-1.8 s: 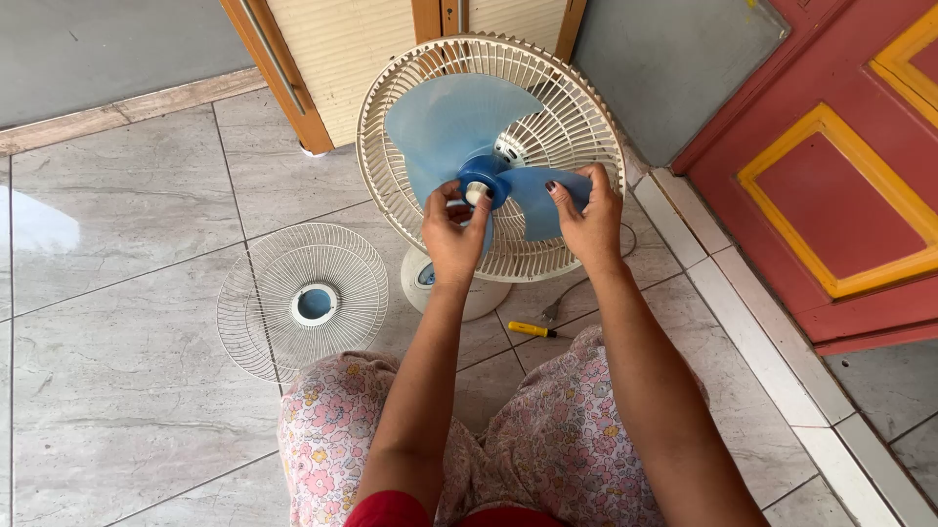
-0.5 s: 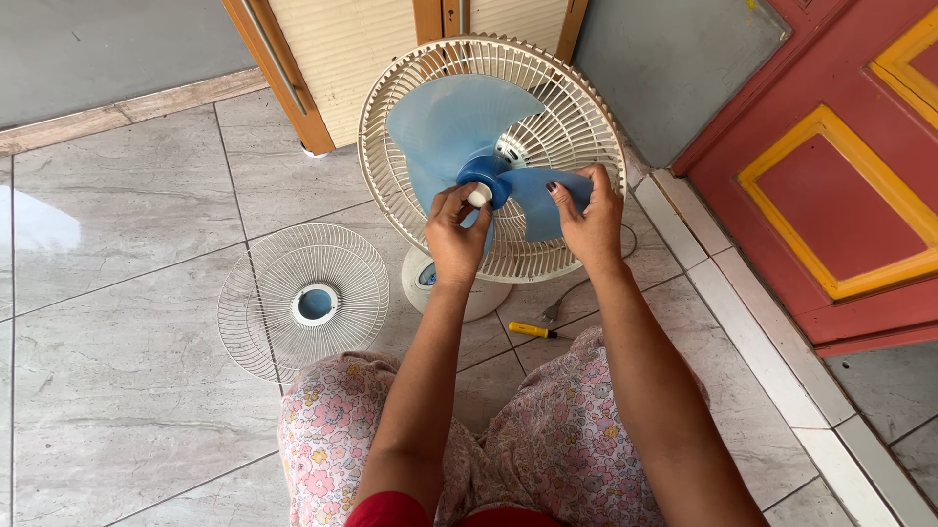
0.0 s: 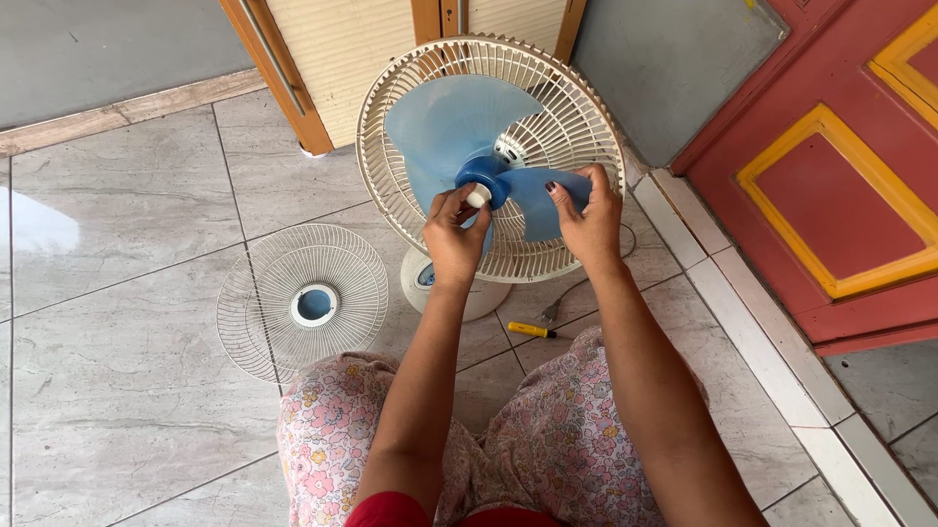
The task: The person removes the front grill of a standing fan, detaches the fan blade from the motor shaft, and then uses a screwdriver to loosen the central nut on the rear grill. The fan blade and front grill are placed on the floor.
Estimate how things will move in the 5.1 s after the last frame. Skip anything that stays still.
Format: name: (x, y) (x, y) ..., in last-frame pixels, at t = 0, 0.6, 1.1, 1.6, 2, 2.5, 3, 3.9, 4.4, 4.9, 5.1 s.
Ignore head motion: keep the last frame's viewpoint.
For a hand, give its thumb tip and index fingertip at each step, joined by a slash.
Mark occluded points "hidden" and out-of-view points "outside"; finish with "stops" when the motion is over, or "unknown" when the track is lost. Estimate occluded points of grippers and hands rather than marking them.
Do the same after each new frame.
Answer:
left hand: (485, 206)/(474, 186) (485, 202)/(468, 187) (487, 203)/(470, 191) (488, 203)/(467, 193) (487, 209)/(480, 194) (486, 201)/(469, 188) (488, 202)/(476, 188) (484, 202)/(470, 190) (490, 192)/(464, 188) (471, 199)/(453, 200) (471, 197)/(463, 196)

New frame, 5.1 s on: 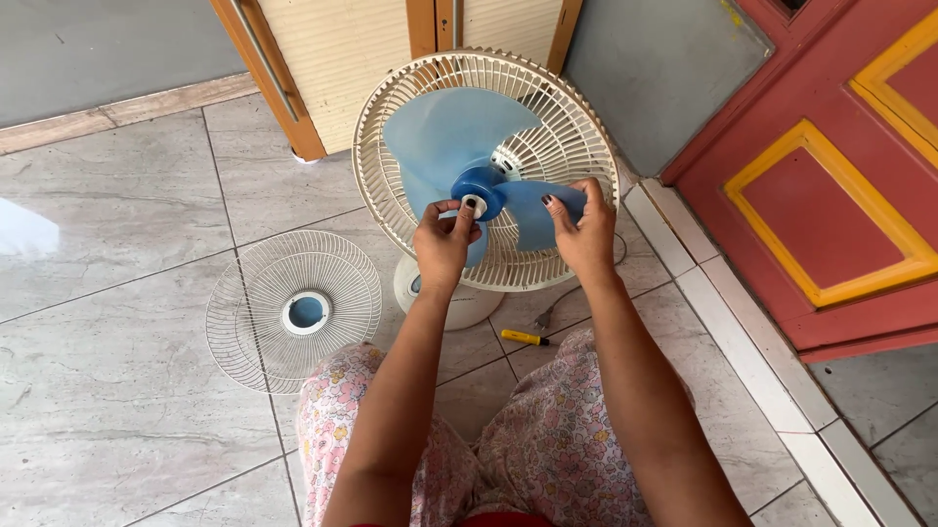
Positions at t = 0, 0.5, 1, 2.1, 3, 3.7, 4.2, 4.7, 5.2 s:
small white blade cap nut: (472, 208) (475, 204) (474, 205) (342, 212) hidden (275, 344) stops
left hand: (469, 205)/(461, 203) (479, 216)/(475, 191) (482, 208)/(464, 191) (327, 212)/(326, 204) (312, 331)/(321, 331) (458, 177)/(464, 188) (447, 180)/(453, 188) (463, 177)/(461, 179) (480, 228)/(456, 191)
right hand: (548, 197)/(567, 193) (549, 197)/(570, 194) (549, 199)/(569, 196) (550, 221)/(562, 205) (451, 276)/(442, 265) (560, 206)/(562, 183) (558, 212)/(556, 202) (517, 199)/(520, 184) (497, 222)/(520, 180)

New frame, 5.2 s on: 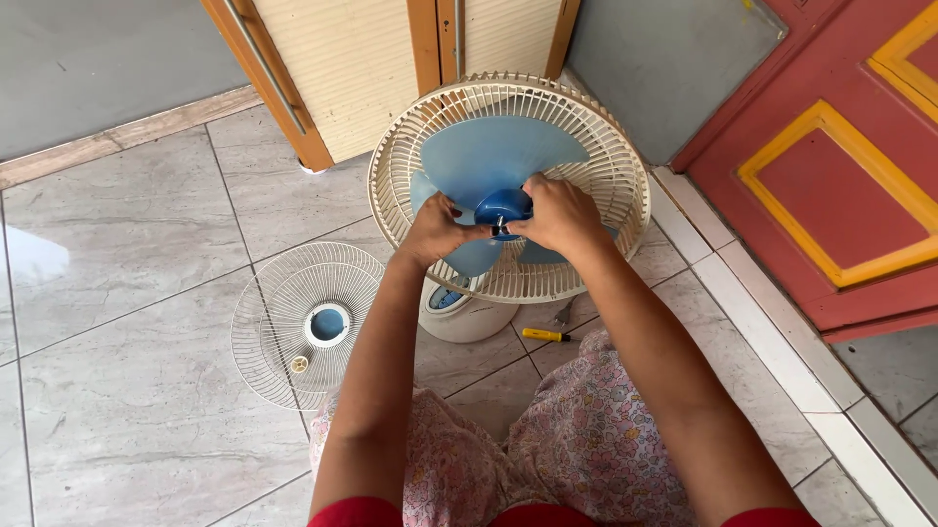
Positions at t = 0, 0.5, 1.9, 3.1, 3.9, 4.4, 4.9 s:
blue three-wing fan blade: (503, 214) (507, 218) (489, 191) (484, 200) (495, 199) (524, 204) (515, 208)
white fan body with rear grill: (510, 189) (511, 192) (506, 187) (501, 185) (501, 182) (526, 177) (522, 182)
left hand: (495, 239)/(468, 203) (497, 241)/(483, 208) (509, 215)/(472, 181) (508, 200)/(462, 188) (521, 209)/(467, 156) (514, 219)/(492, 195) (465, 197)/(488, 174)
right hand: (512, 231)/(531, 188) (523, 233)/(529, 205) (597, 197)/(609, 138) (552, 200)/(547, 203) (526, 191)/(544, 223) (554, 176)/(566, 178) (489, 224)/(535, 191)

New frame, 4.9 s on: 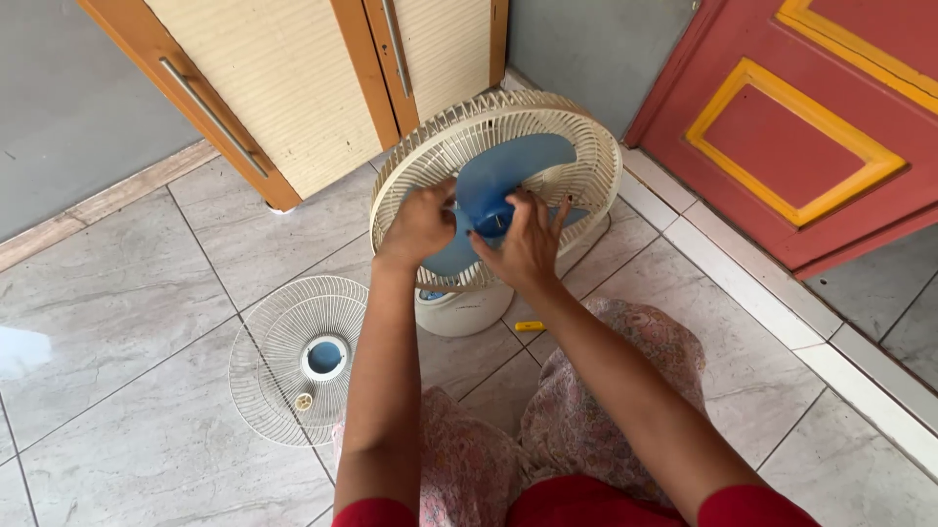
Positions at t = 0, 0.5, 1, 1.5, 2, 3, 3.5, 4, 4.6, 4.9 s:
blue three-wing fan blade: (492, 217) (511, 205) (496, 191) (493, 186) (495, 193) (497, 195) (499, 196) (484, 196) stops
white fan body with rear grill: (495, 192) (503, 187) (483, 172) (487, 173) (493, 174) (501, 179) (507, 177) (488, 171) stops
left hand: (443, 214)/(462, 188) (430, 182)/(399, 140) (419, 210)/(408, 152) (383, 197)/(370, 155) (394, 197)/(360, 141) (442, 151)/(490, 94) (443, 154)/(482, 106) (452, 178)/(455, 132) (473, 214)/(453, 179) (474, 217)/(452, 199)
right hand: (471, 235)/(510, 197) (495, 219)/(528, 175) (494, 213)/(502, 163) (474, 201)/(520, 169) (480, 212)/(517, 174) (472, 216)/(515, 180) (481, 216)/(517, 178) (504, 217)/(523, 176) (489, 211)/(506, 175) (494, 211)/(508, 174)

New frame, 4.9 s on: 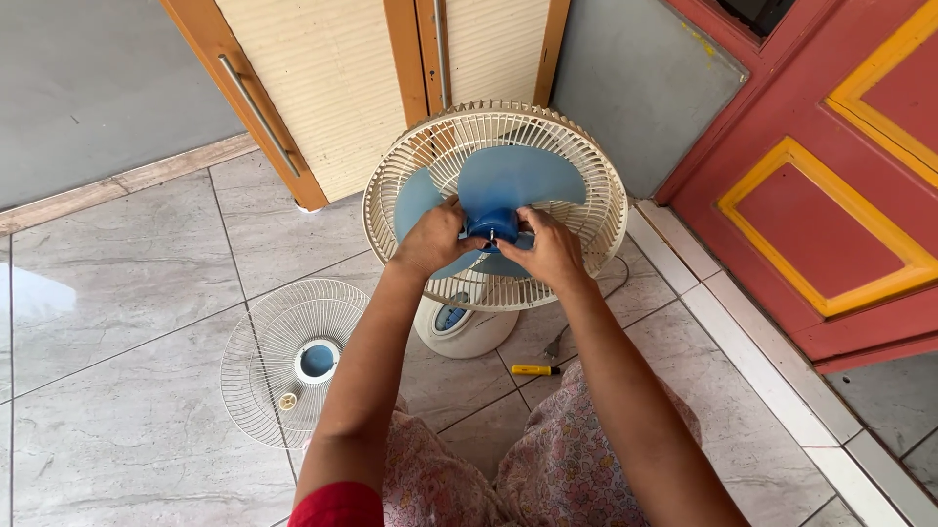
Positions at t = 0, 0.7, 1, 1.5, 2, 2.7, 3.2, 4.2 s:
left hand: (481, 249)/(462, 227) (487, 250)/(471, 215) (487, 249)/(468, 217) (481, 251)/(472, 215) (474, 253)/(470, 207) (471, 248)/(472, 215) stops
right hand: (501, 245)/(520, 210) (505, 244)/(516, 210) (507, 249)/(516, 219) (511, 248)/(522, 208) (494, 245)/(521, 211) (494, 240)/(520, 222) (521, 239)/(517, 221) (515, 236)/(512, 219)

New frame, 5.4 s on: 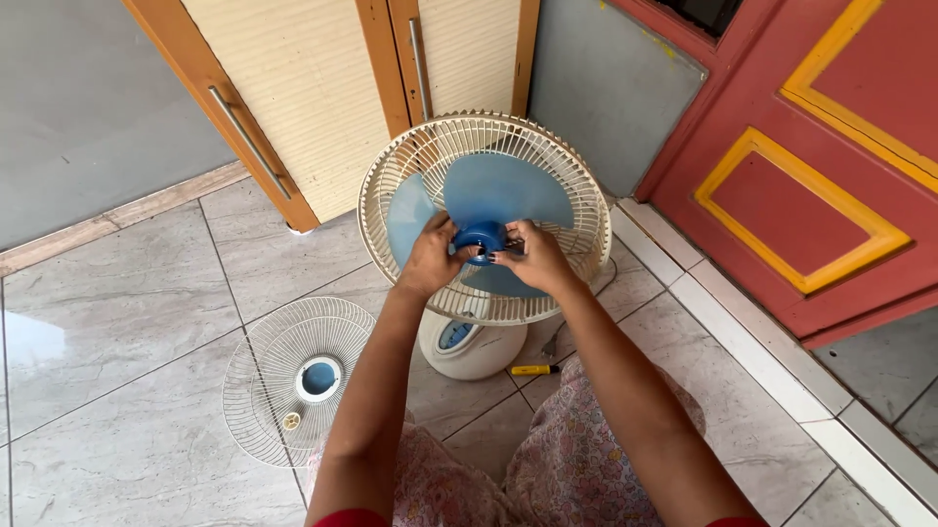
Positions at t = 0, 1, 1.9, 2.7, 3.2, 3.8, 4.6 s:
left hand: (476, 253)/(464, 223) (450, 261)/(459, 254) (415, 279)/(418, 260) (456, 250)/(463, 242) (470, 252)/(480, 257) (460, 272)/(448, 269) (519, 256)/(469, 215)
right hand: (495, 258)/(505, 230) (537, 243)/(516, 254) (511, 276)/(524, 229) (517, 262)/(499, 231) (513, 240)/(504, 243) (523, 261)/(519, 243) (575, 237)/(618, 182)

